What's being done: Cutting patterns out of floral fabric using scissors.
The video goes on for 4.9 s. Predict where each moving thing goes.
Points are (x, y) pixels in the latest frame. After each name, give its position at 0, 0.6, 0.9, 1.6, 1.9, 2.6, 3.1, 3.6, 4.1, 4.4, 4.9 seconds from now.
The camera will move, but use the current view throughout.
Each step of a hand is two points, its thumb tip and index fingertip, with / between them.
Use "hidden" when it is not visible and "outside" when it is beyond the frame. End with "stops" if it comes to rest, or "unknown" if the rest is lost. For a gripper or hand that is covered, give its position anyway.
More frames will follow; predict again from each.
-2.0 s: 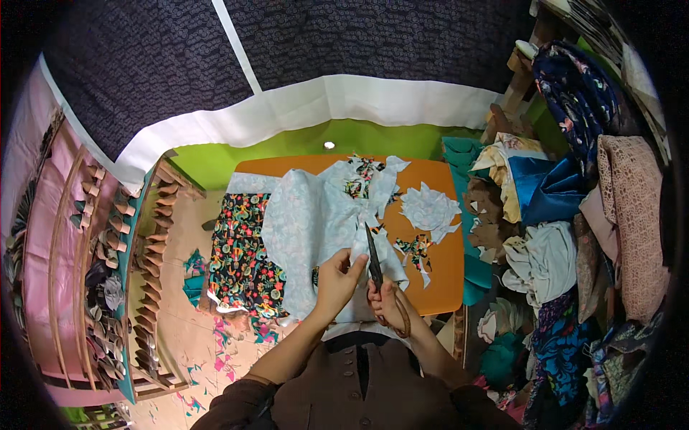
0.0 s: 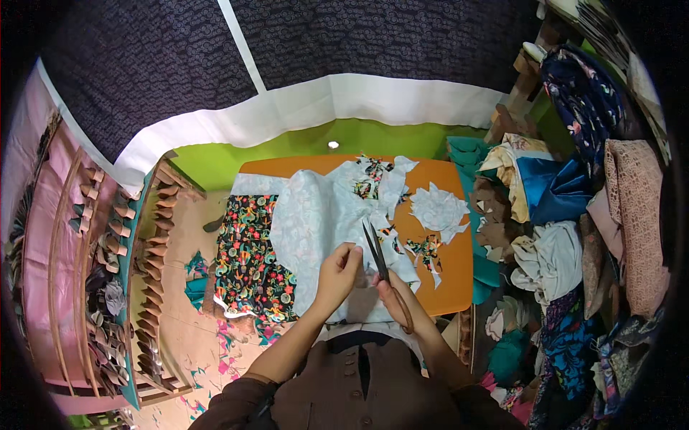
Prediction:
large metal scissors: (385, 277) (375, 274) (376, 276) (376, 277) (378, 280) (376, 278) (379, 280) (403, 268) (409, 261) (414, 259) (427, 263)
large floral fabric with pale reverse side: (307, 239) (305, 237) (306, 237) (306, 238) (307, 237) (306, 237) (307, 239) (311, 238) (320, 234) (325, 232) (333, 229)
left hand: (359, 248)/(362, 257) (361, 251)/(361, 255) (362, 252)/(361, 256) (362, 255)/(358, 258) (363, 255)/(358, 258) (363, 259)/(357, 265) (365, 264)/(359, 270) (370, 258)/(368, 263) (386, 253)/(384, 255) (394, 249)/(388, 247) (414, 249)/(412, 252)
right hand: (380, 281)/(375, 283) (375, 285)/(370, 283) (376, 285)/(370, 285) (378, 288)/(371, 288) (375, 290)/(373, 289) (376, 288)/(371, 291) (386, 286)/(374, 293) (387, 271)/(400, 272) (402, 278)/(411, 261) (406, 279)/(410, 269) (437, 254)/(427, 254)

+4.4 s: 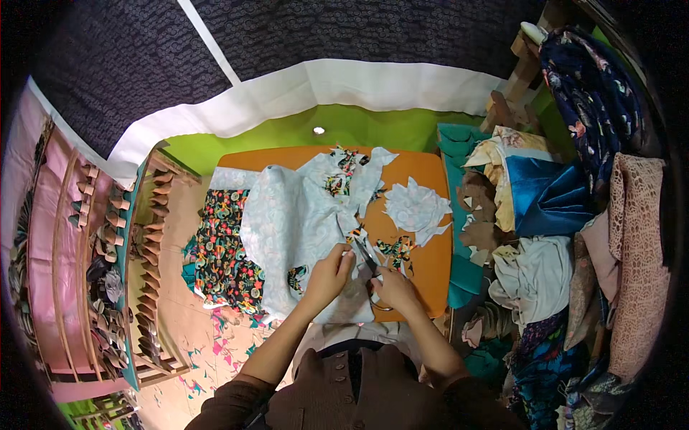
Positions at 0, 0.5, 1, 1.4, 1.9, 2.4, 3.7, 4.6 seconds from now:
large floral fabric with pale reverse side: (284, 233) (293, 229) (293, 229) (293, 229) (287, 241) (269, 242) (250, 254) (275, 252)
small pale cut fabric piece: hidden (396, 270) (416, 206) (416, 212) stops
left hand: (352, 254)/(349, 251) (381, 252)/(380, 254) (388, 214)/(381, 208) (367, 252)/(361, 241) (330, 272)/(327, 257) (313, 254)/(302, 230) (312, 258)/(310, 268) (340, 257)/(343, 264)
right hand: (375, 280)/(381, 268) (408, 257)/(398, 255) (435, 195)/(437, 190) (406, 239)/(407, 229) (355, 277)/(352, 266) (354, 248)/(354, 249) (323, 230)/(322, 213) (383, 290)/(395, 270)

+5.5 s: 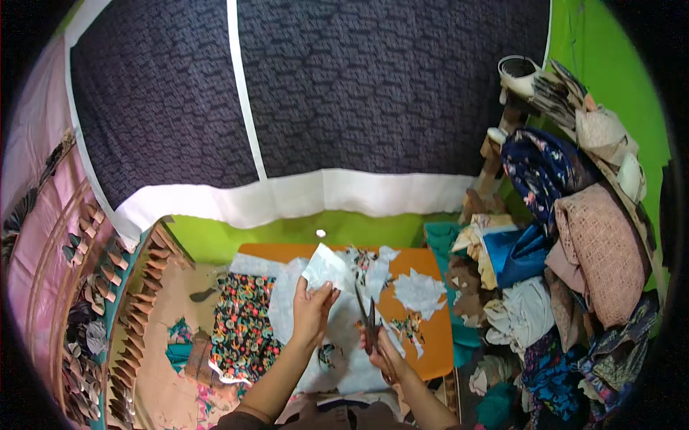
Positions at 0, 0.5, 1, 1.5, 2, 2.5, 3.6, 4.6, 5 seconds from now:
large metal scissors: (371, 331) (352, 316) (345, 310) (338, 298) (339, 294) (339, 292) (347, 297) (352, 305) (354, 306)
left hand: (329, 285)/(320, 272) (311, 257)/(309, 247) (316, 252)/(314, 239) (325, 261)/(318, 244) (327, 262)/(318, 239) (329, 265)/(323, 249) (338, 276)/(332, 266) (343, 262)/(324, 267) (347, 272)/(325, 275)
right hand: (382, 328)/(361, 328) (353, 328)/(342, 311) (363, 319)/(332, 301) (348, 288)/(329, 296) (345, 284)/(334, 295) (346, 283)/(333, 294) (373, 321)/(349, 282) (369, 322)/(359, 297) (373, 324)/(363, 301)

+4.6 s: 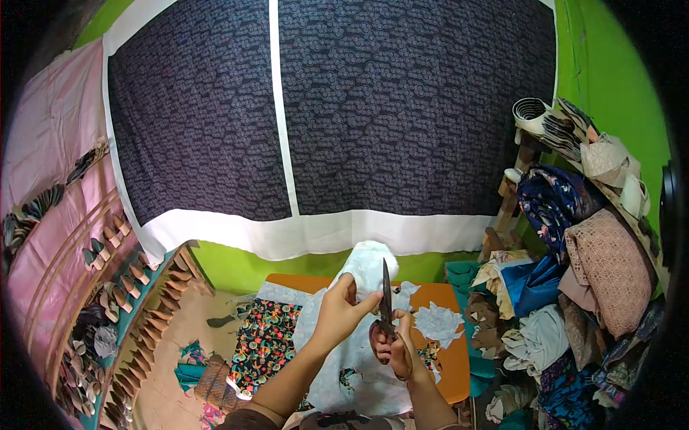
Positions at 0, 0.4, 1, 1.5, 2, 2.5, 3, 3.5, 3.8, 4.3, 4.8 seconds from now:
large metal scissors: (389, 322) (390, 322) (387, 327) (389, 323) (391, 324) (387, 323) (389, 321) (391, 321) (394, 323) (394, 324) (409, 320)
large floral fabric with pale reverse side: (336, 353) (336, 354) (335, 356) (336, 359) (336, 358) (335, 359) (334, 355) (332, 355) (333, 355) (340, 358) (352, 353)
left hand: (378, 288)/(360, 293) (380, 297)/(359, 300) (374, 286)/(359, 284) (381, 293)/(364, 291) (381, 294)/(362, 263) (377, 286)/(363, 278) (379, 291)/(360, 288) (375, 301)/(356, 288) (379, 299)/(356, 297) (382, 294)/(349, 255) (396, 293)/(363, 253)
right hand: (400, 339)/(388, 321) (404, 341)/(393, 325) (393, 345)/(393, 325) (389, 338)/(394, 331) (389, 335)/(396, 322) (395, 340)/(390, 328) (398, 337)/(394, 324) (399, 321)/(397, 319) (403, 320)/(402, 322) (405, 317)/(400, 325) (411, 328)/(414, 325)

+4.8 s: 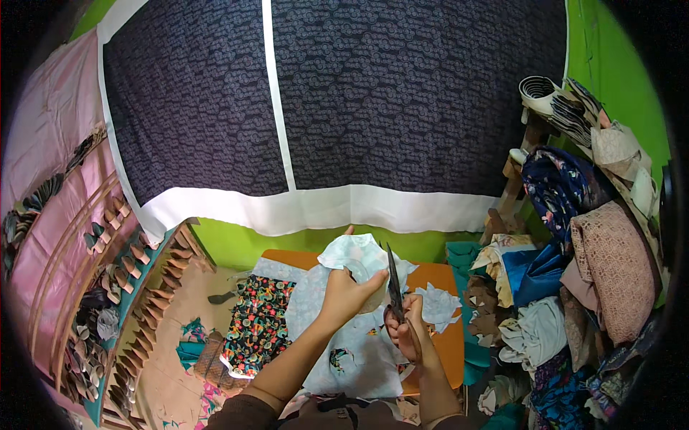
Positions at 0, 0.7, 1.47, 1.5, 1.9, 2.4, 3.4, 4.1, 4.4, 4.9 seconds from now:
large metal scissors: (397, 304) (397, 309) (394, 313) (393, 313) (387, 315) (385, 313) (380, 315) (374, 317) (372, 315) (379, 317)
large floral fabric with pale reverse side: (335, 336) (331, 338) (328, 340) (327, 341) (323, 342) (320, 340) (313, 340) (307, 339) stops
left hand: (384, 275)/(350, 231) (380, 288)/(348, 233) (375, 286)/(353, 248) (374, 287)/(353, 248) (371, 293)/(344, 243) (367, 292)/(340, 243) (361, 291)/(325, 239) (357, 299)/(320, 239) (358, 303)/(322, 238) (349, 282)/(312, 235)
right hand: (398, 313)/(403, 309) (410, 301)/(405, 307) (402, 311)/(403, 315) (401, 313)/(403, 315) (388, 328)/(396, 319) (397, 310)/(394, 318) (392, 313)/(388, 320) (377, 336)/(384, 322) (382, 311)/(383, 320) (384, 322)/(388, 323)

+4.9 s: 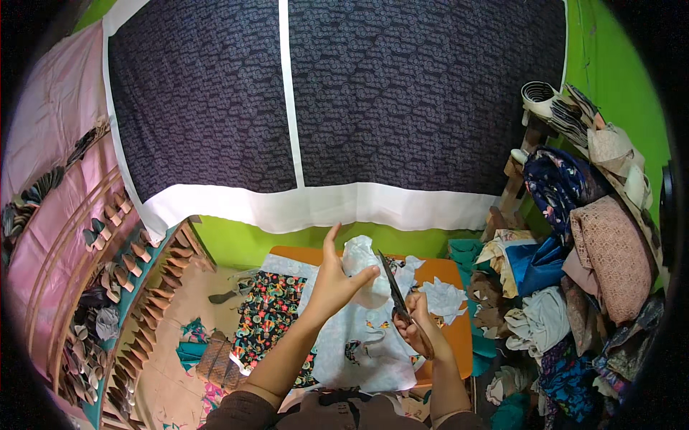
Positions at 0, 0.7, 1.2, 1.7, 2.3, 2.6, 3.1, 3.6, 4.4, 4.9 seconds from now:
large metal scissors: (401, 304) (406, 308) (407, 308) (405, 309) (403, 308) (404, 310) (408, 317) (429, 317) (463, 320) (466, 319)
large floral fabric with pale reverse side: (334, 328) (338, 331) (339, 331) (337, 333) (335, 335) (336, 336) (339, 336) (349, 332) (369, 313) (383, 313)
left hand: (374, 270)/(338, 225) (383, 277)/(346, 227) (382, 278)/(348, 226) (381, 279)/(348, 226) (383, 283)/(350, 228) (383, 285)/(351, 230) (388, 287)/(357, 233) (395, 283)/(363, 243) (418, 275)/(388, 238) (440, 284)/(409, 247)
right hand: (406, 308)/(409, 310) (403, 321)/(414, 309) (404, 319)/(414, 308) (408, 314)/(414, 312) (401, 319)/(409, 311) (399, 323)/(408, 311) (416, 322)/(410, 317) (431, 329)/(418, 309) (472, 330)/(447, 316) (476, 326)/(450, 316)

